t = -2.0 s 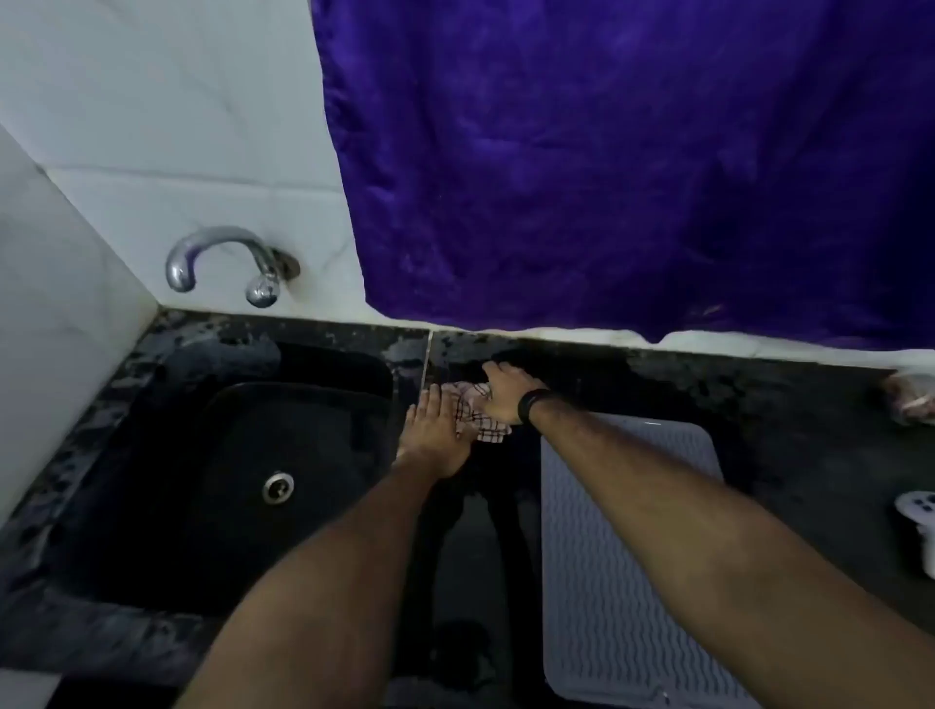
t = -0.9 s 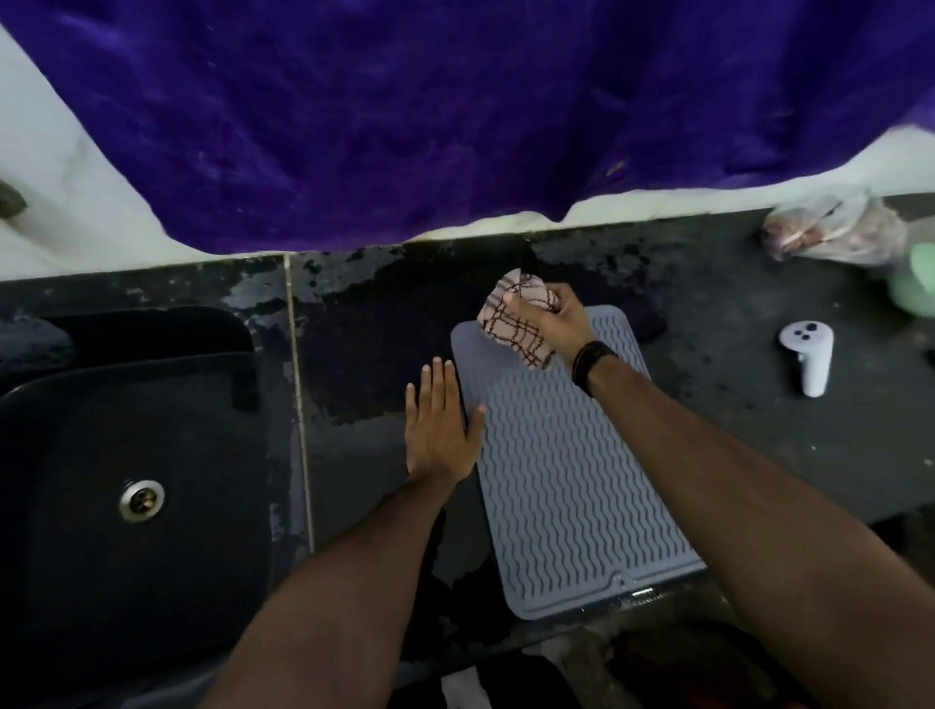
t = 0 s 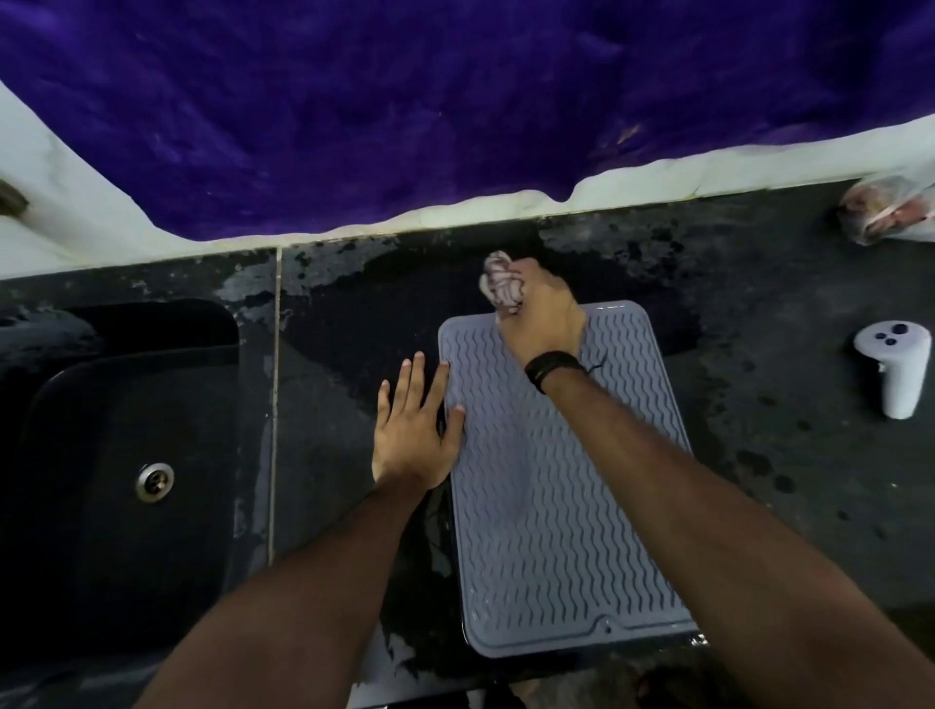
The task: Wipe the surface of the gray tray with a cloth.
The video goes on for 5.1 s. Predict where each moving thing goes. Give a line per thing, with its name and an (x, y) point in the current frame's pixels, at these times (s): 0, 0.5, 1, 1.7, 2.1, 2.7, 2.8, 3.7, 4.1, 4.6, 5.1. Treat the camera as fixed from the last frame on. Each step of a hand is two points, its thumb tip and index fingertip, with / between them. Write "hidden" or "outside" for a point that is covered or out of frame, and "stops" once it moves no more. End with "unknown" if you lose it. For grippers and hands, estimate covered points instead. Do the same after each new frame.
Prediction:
pink checkered cloth: (504, 284) (533, 292) (488, 316) (492, 363) (493, 350) (491, 364) (496, 382) (509, 462) (494, 447) (498, 510) (498, 538)
right hand: (505, 310)/(514, 278) (536, 317)/(548, 282) (484, 343)/(492, 305) (496, 382)/(473, 356) (481, 374)/(470, 349) (476, 383)/(467, 354) (487, 409)/(471, 378) (508, 514)/(476, 463) (493, 480)/(469, 439) (510, 561)/(479, 518) (495, 586)/(465, 549)

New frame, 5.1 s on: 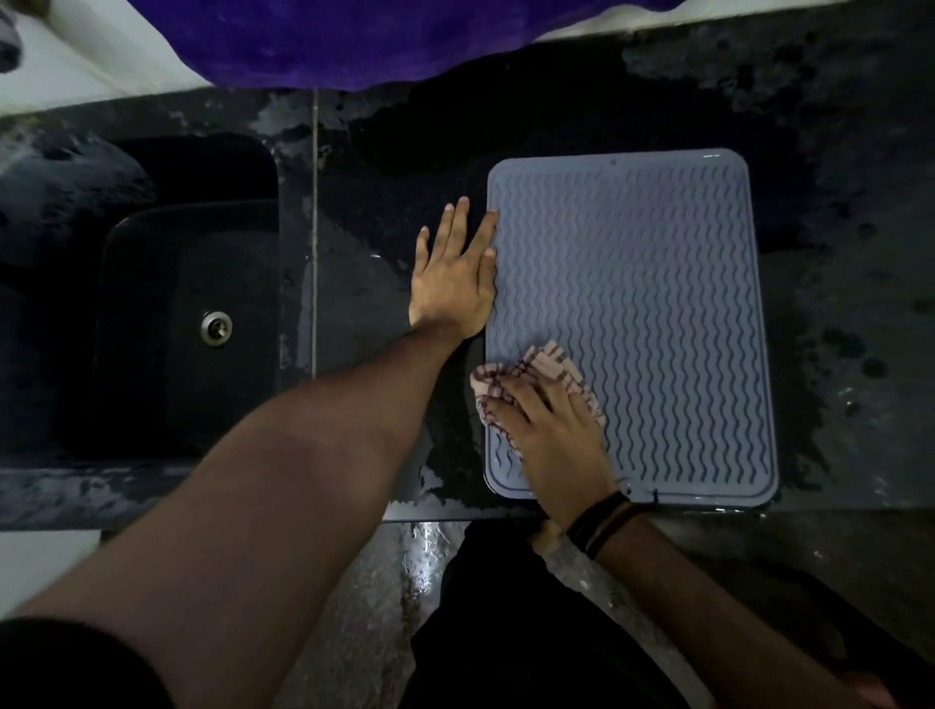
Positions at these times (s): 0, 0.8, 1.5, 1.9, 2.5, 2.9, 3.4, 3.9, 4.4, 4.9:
pink checkered cloth: (533, 390) (522, 422) (535, 452) (529, 371) (528, 351) (545, 441) (536, 330) (553, 450) (552, 278) (533, 245)
right hand: (526, 432)/(498, 399) (526, 463)/(495, 426) (535, 496)/(499, 461) (526, 417)/(495, 382) (537, 398)/(511, 351) (554, 490)/(519, 451) (548, 371)/(521, 326) (574, 495)/(534, 458) (552, 320)/(528, 277) (557, 274)/(536, 226)

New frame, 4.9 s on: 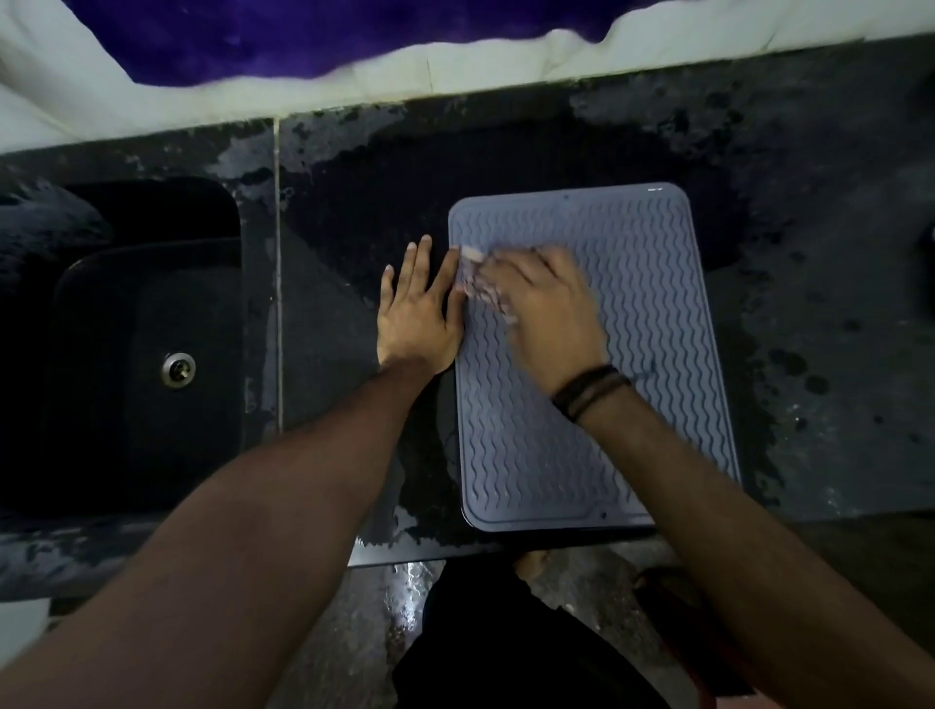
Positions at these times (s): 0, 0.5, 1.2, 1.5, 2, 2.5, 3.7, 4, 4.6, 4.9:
pink checkered cloth: (494, 282) (540, 225) (563, 206) (543, 197) (567, 235) (577, 220) (691, 222) (681, 190) (684, 225) (675, 192)
left hand: (454, 287)/(446, 250) (455, 286)/(448, 247) (453, 286)/(447, 246) (456, 286)/(448, 248) (470, 279)/(447, 247) (472, 278)/(448, 246) (583, 269)/(526, 221) (584, 269)/(523, 224) (582, 269)/(524, 221) (630, 270)/(585, 210)
right hand: (518, 309)/(495, 264) (564, 250)/(541, 221) (582, 224)/(555, 201) (554, 213)/(523, 181) (581, 269)/(540, 238) (589, 247)/(545, 223) (707, 257)/(669, 216) (708, 218)/(672, 178) (711, 253)/(669, 207) (697, 220)/(652, 180)

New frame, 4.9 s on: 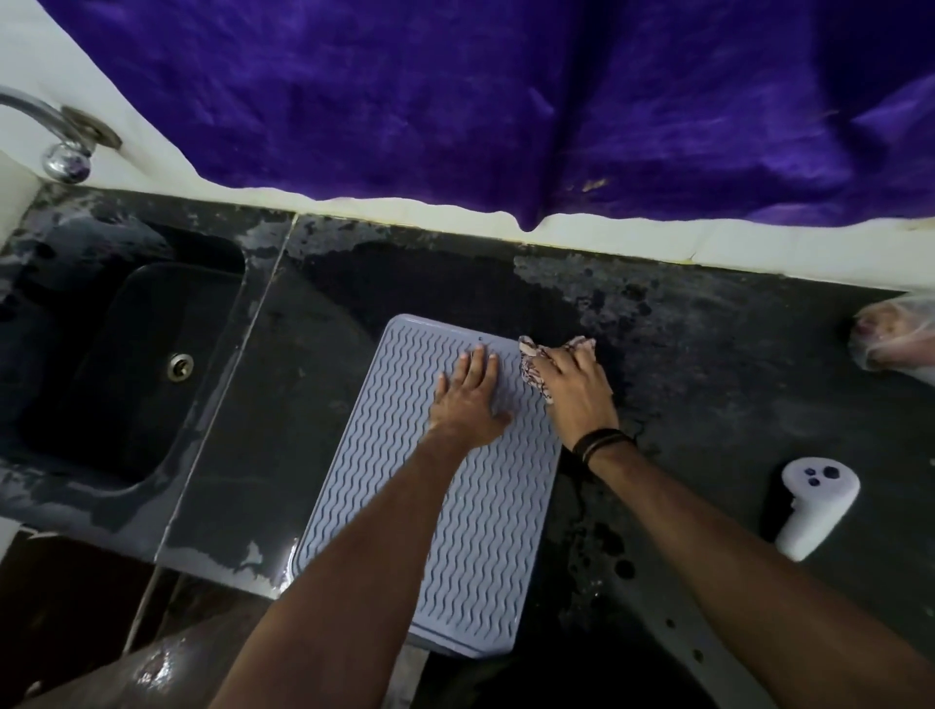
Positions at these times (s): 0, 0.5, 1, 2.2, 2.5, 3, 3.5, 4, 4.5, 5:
pink checkered cloth: (552, 364) (551, 370) (565, 414) (558, 406) (537, 376) (547, 409) (541, 394) (537, 365) (538, 372) (544, 394)
right hand: (563, 392)/(538, 348) (575, 405)/(546, 360) (580, 456)/(543, 402) (570, 443)/(537, 394) (558, 412)/(532, 369) (562, 451)/(531, 409) (557, 432)/(528, 393) (547, 398)/(522, 358) (563, 409)/(538, 365) (558, 427)/(534, 378)

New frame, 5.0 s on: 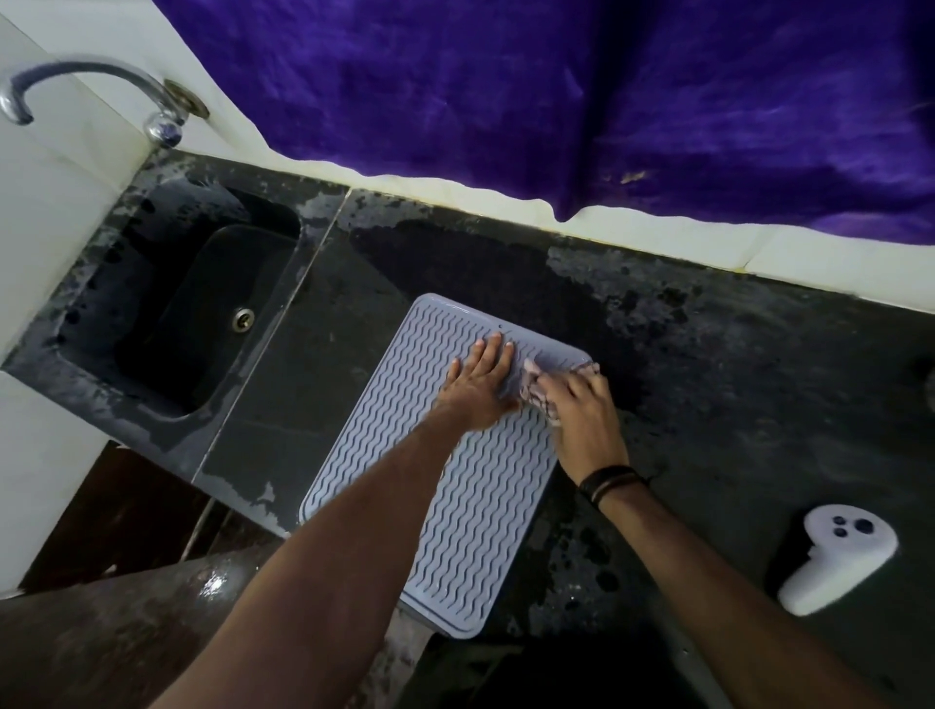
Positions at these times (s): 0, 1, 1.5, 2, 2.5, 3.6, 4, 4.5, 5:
pink checkered cloth: (551, 389) (468, 328) (422, 297) (452, 319) (453, 372) (422, 475) (432, 398) (404, 436) (403, 517)
left hand: (518, 404)/(507, 339) (487, 389)/(433, 331) (485, 386)/(431, 331) (472, 393)/(434, 326) (404, 416)/(404, 332) (402, 421)/(403, 333) (404, 415)/(405, 333) (387, 420)/(389, 376) (384, 418)/(389, 378)
right hand: (561, 424)/(542, 372) (478, 356)/(456, 313) (436, 315)/(414, 288) (467, 345)/(446, 300) (448, 405)/(431, 354) (422, 507)/(395, 463) (425, 431)/(412, 383) (413, 474)/(402, 424) (396, 560)/(378, 518)

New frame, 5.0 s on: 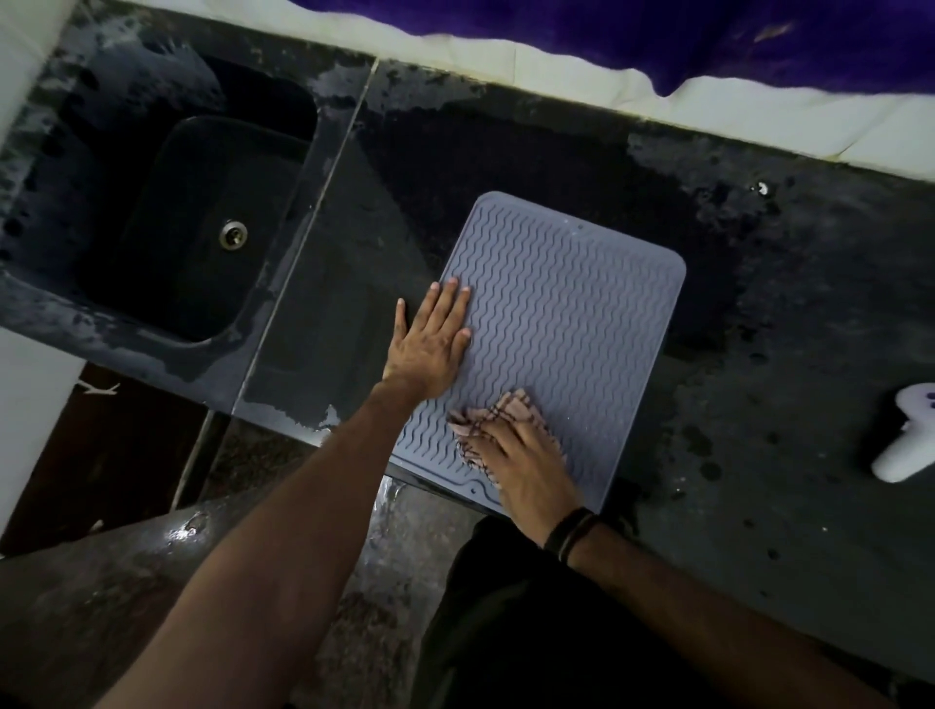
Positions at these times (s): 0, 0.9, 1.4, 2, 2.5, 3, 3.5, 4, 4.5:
pink checkered cloth: (501, 428) (507, 413) (582, 336) (580, 434) (597, 470) (449, 434) (467, 463) (467, 450) (438, 453)
left hand: (463, 328)/(458, 286) (465, 327)/(459, 283) (533, 348)/(522, 299) (538, 349)/(527, 304) (536, 348)/(524, 306) (408, 410)/(350, 366) (408, 408)/(351, 379) (381, 410)/(333, 387) (381, 411)/(322, 391)
right hand: (500, 471)/(473, 432) (509, 449)/(476, 412) (599, 367)/(580, 323) (595, 468)/(561, 418) (613, 510)/(573, 477) (473, 451)/(437, 433) (492, 476)/(447, 457) (515, 478)/(464, 471) (464, 475)/(427, 467)

